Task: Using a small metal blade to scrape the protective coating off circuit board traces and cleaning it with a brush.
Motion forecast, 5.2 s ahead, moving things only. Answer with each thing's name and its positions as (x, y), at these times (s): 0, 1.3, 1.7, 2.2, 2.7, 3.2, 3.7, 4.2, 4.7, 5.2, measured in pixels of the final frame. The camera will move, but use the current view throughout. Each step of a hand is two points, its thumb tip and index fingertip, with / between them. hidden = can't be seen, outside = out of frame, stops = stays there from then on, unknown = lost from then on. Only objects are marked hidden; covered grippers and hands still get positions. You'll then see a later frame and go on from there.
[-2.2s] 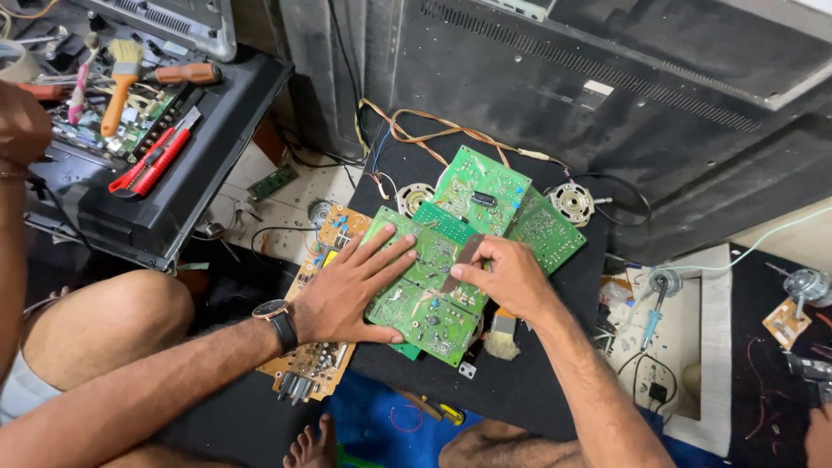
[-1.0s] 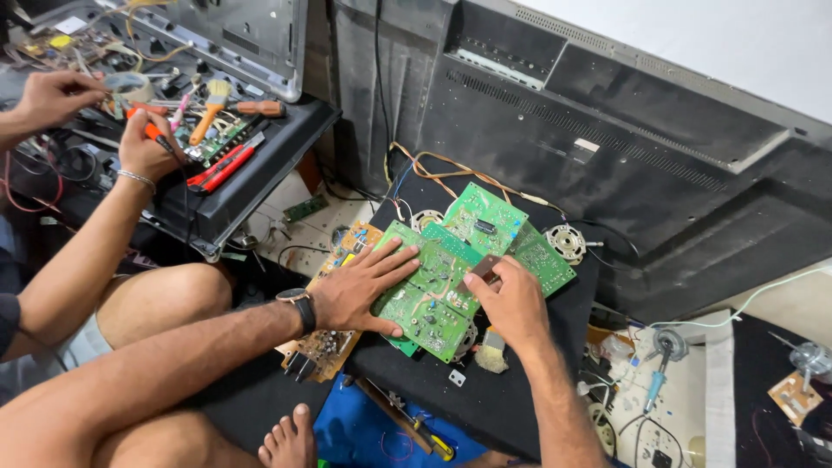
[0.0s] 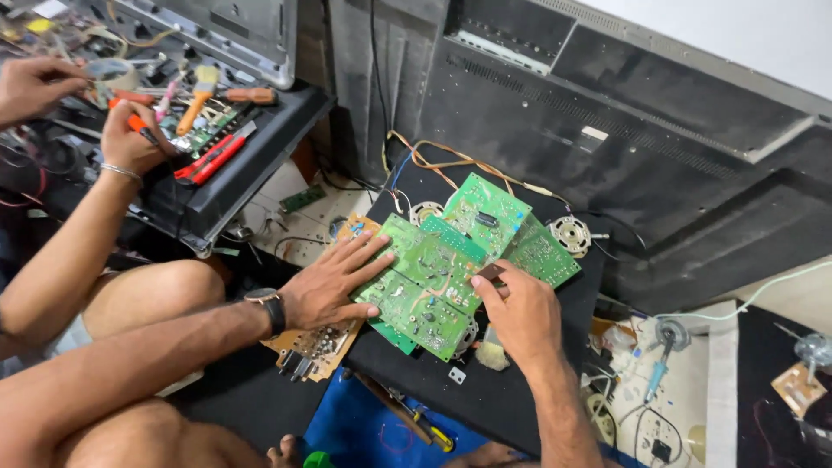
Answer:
small metal blade: (486, 274) (469, 278) (470, 276) (472, 275) (471, 271) (475, 269) (473, 265) (478, 268) (482, 263) (485, 252)
left hand: (378, 314)/(393, 252) (375, 318)/(369, 233) (374, 316)/(369, 233) (361, 216)/(363, 156) (120, 110)/(110, 123) (126, 111)/(115, 121) (119, 113)/(113, 120) (257, 306)/(246, 325) (404, 340)/(417, 248) (405, 323)/(415, 252)
right hand: (475, 280)/(479, 284) (461, 285)/(470, 294) (460, 285)/(471, 289) (464, 288)/(470, 291) (463, 287)/(476, 291) (466, 285)/(477, 289) (465, 284)/(477, 291) (471, 288)/(477, 291) (475, 275)/(479, 276) (476, 256)/(479, 254)

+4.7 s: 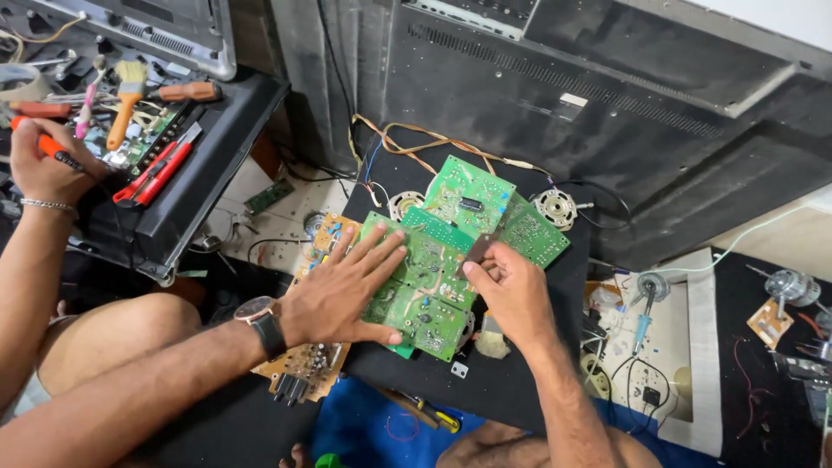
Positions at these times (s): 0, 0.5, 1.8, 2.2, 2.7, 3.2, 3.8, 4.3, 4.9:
left hand: (403, 349)/(403, 247) (402, 328)/(402, 251) (403, 343)/(405, 252) stops
right hand: (468, 269)/(472, 269) (467, 250)/(470, 245) (461, 247)/(469, 251) (461, 248)/(467, 250) (460, 250)/(466, 252) (455, 252)/(465, 255) (460, 245)/(467, 248) (456, 248)/(466, 253) (455, 251)/(465, 255)

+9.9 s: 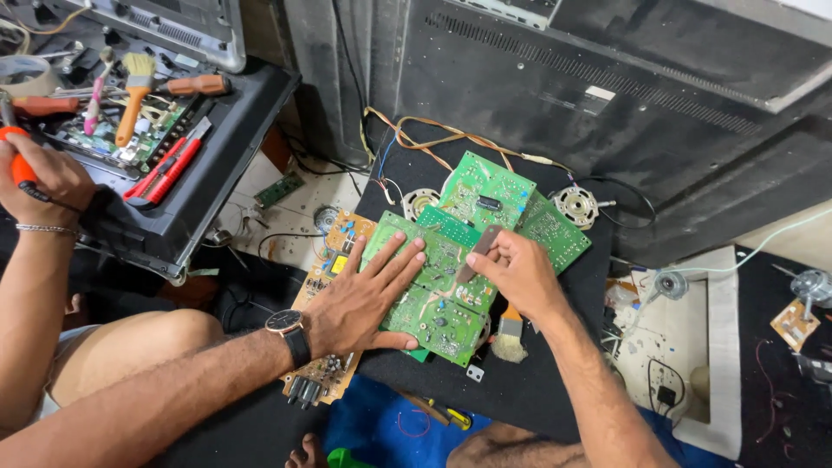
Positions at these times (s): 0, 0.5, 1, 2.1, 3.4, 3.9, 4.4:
small metal blade: (478, 252) (476, 253) (470, 265) (469, 264) (495, 258) (511, 286) (498, 284)
left hand: (418, 351)/(421, 253) (417, 351)/(422, 253) (417, 349)/(421, 253) (419, 349)/(418, 253) (402, 332)/(381, 240) (385, 311)/(367, 234) (378, 294)/(358, 248)
right hand: (471, 260)/(480, 262) (468, 264)/(477, 268) (466, 273)/(468, 272) (465, 271)/(468, 270) (486, 269)/(488, 263) (502, 292)/(501, 288) (496, 291)/(493, 282)

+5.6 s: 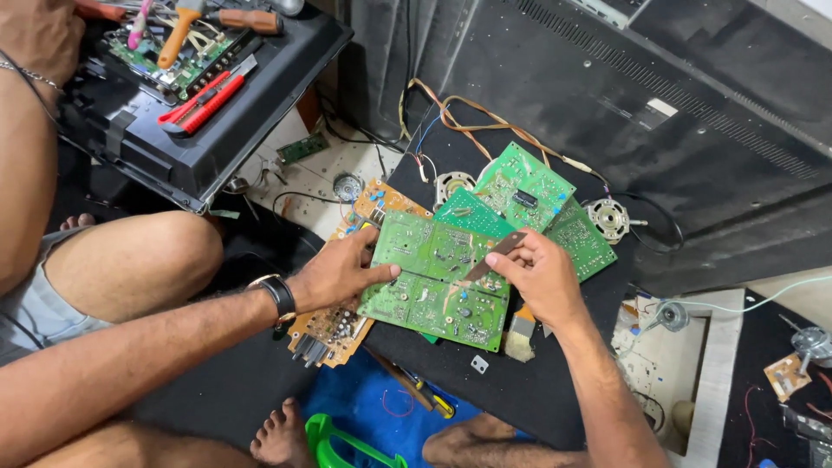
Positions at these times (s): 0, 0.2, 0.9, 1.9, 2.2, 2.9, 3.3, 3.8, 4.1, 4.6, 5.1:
small metal blade: (494, 256) (492, 257) (485, 263) (485, 261) (482, 263) (480, 263) stops
right hand: (490, 261)/(495, 254) (488, 262)/(495, 256) (479, 265)/(489, 261) (482, 262)/(488, 260) (481, 265)/(486, 261) (477, 268)/(481, 263) stops

